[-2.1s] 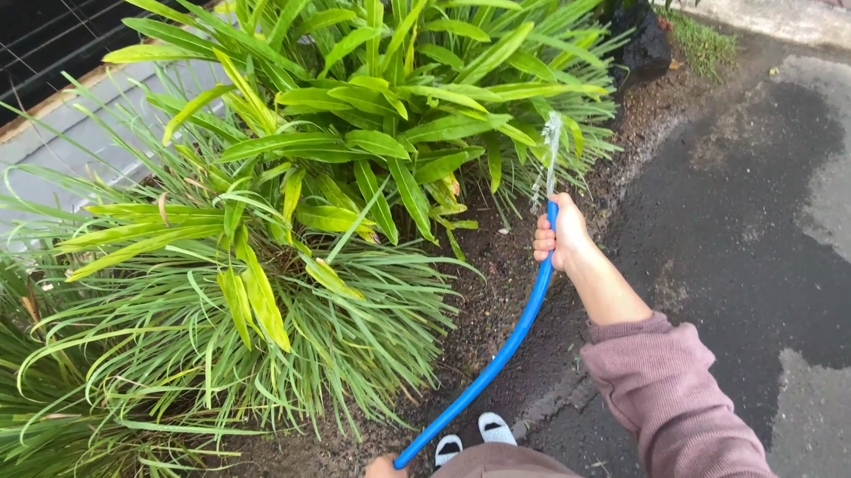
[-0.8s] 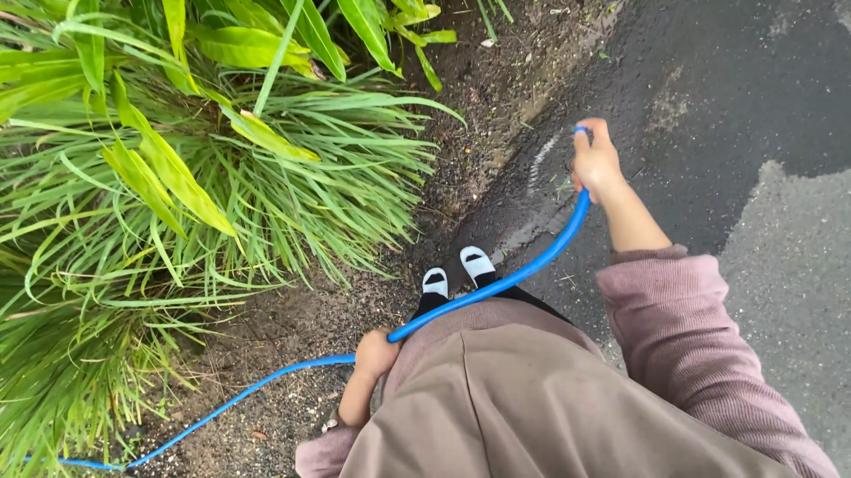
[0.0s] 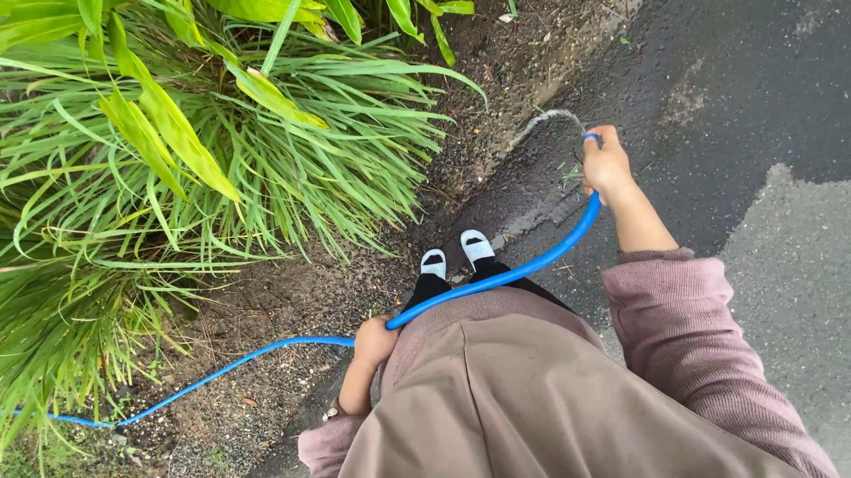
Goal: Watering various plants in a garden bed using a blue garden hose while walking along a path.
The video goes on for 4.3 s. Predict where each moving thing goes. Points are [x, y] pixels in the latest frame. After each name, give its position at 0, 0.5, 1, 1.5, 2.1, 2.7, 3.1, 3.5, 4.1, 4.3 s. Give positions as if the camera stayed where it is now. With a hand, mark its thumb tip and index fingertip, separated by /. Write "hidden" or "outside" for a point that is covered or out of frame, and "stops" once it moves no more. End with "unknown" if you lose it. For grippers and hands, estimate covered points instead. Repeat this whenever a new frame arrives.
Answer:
blue garden hose: [495, 281] [499, 284] [511, 282] [530, 267] [526, 272] [534, 261] [523, 271] [527, 267] [537, 258] [533, 259]
right hand: [593, 141]/[587, 140] [609, 157]/[605, 155] [649, 159]/[644, 157] [717, 116]/[709, 112] [689, 145]/[685, 138] [736, 135]/[736, 122] [700, 144]/[692, 141] [706, 139]/[698, 134] [749, 110]/[744, 104] [737, 116]/[732, 110]

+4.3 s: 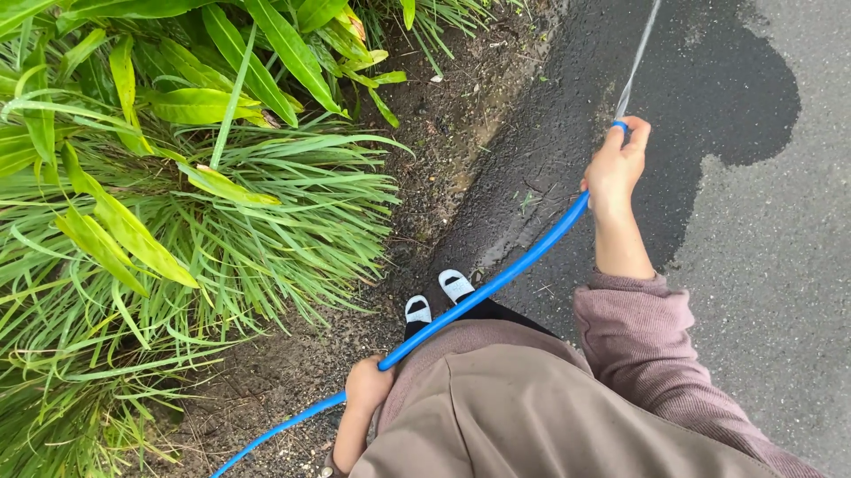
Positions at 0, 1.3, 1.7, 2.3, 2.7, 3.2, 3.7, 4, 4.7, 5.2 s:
blue garden hose: [489, 288] [492, 291] [493, 292] [491, 300] [488, 306] [480, 316] [462, 322] stops
left hand: [391, 366]/[391, 376] [390, 368]/[392, 375] [391, 367]/[391, 376] [387, 372]/[391, 379] [385, 374]/[390, 380] [382, 376]/[386, 386] [376, 392]/[380, 400] [375, 397]/[376, 410] stops
right hand: [621, 132]/[616, 128] [625, 143]/[619, 138] [631, 138]/[626, 133] [603, 157]/[599, 155] [592, 167]/[584, 166] [537, 169]/[530, 171] [497, 193]/[492, 194] [490, 177]/[485, 180] [489, 150]/[482, 150] [470, 153]/[464, 155]

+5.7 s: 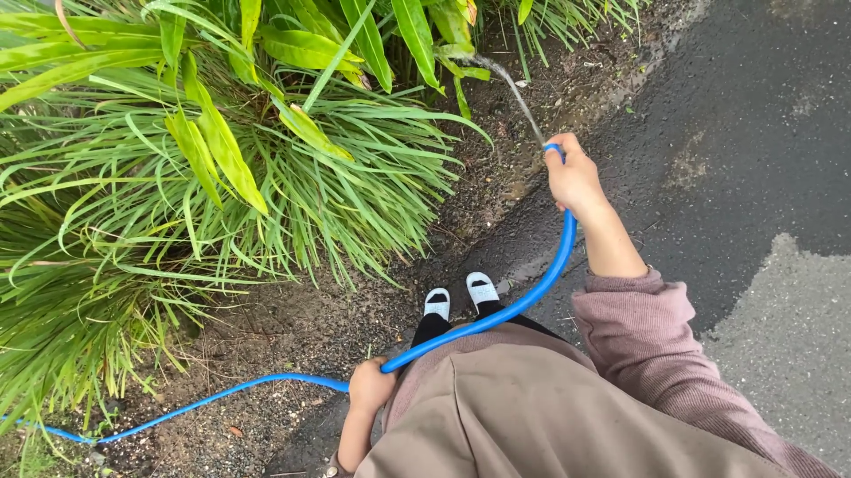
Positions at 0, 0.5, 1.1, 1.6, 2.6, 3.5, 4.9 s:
blue garden hose: [495, 320] [493, 320] [491, 322] [490, 322] [492, 323] [481, 321] [467, 293]
right hand: [553, 150]/[546, 151] [539, 155]/[533, 154] [532, 155]/[524, 154] [529, 159]/[521, 159] [532, 168]/[532, 163] [541, 150]/[549, 138] [510, 133]/[523, 119]

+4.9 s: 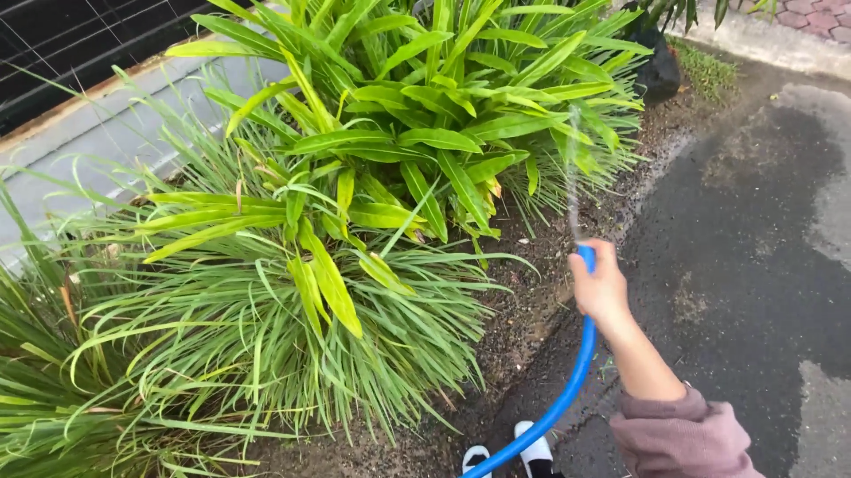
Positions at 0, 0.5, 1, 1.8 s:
blue garden hose: [561, 405] [583, 455] outside outside
right hand: [576, 258]/[582, 248] [510, 340]/[505, 325] [684, 461]/[691, 441] outside

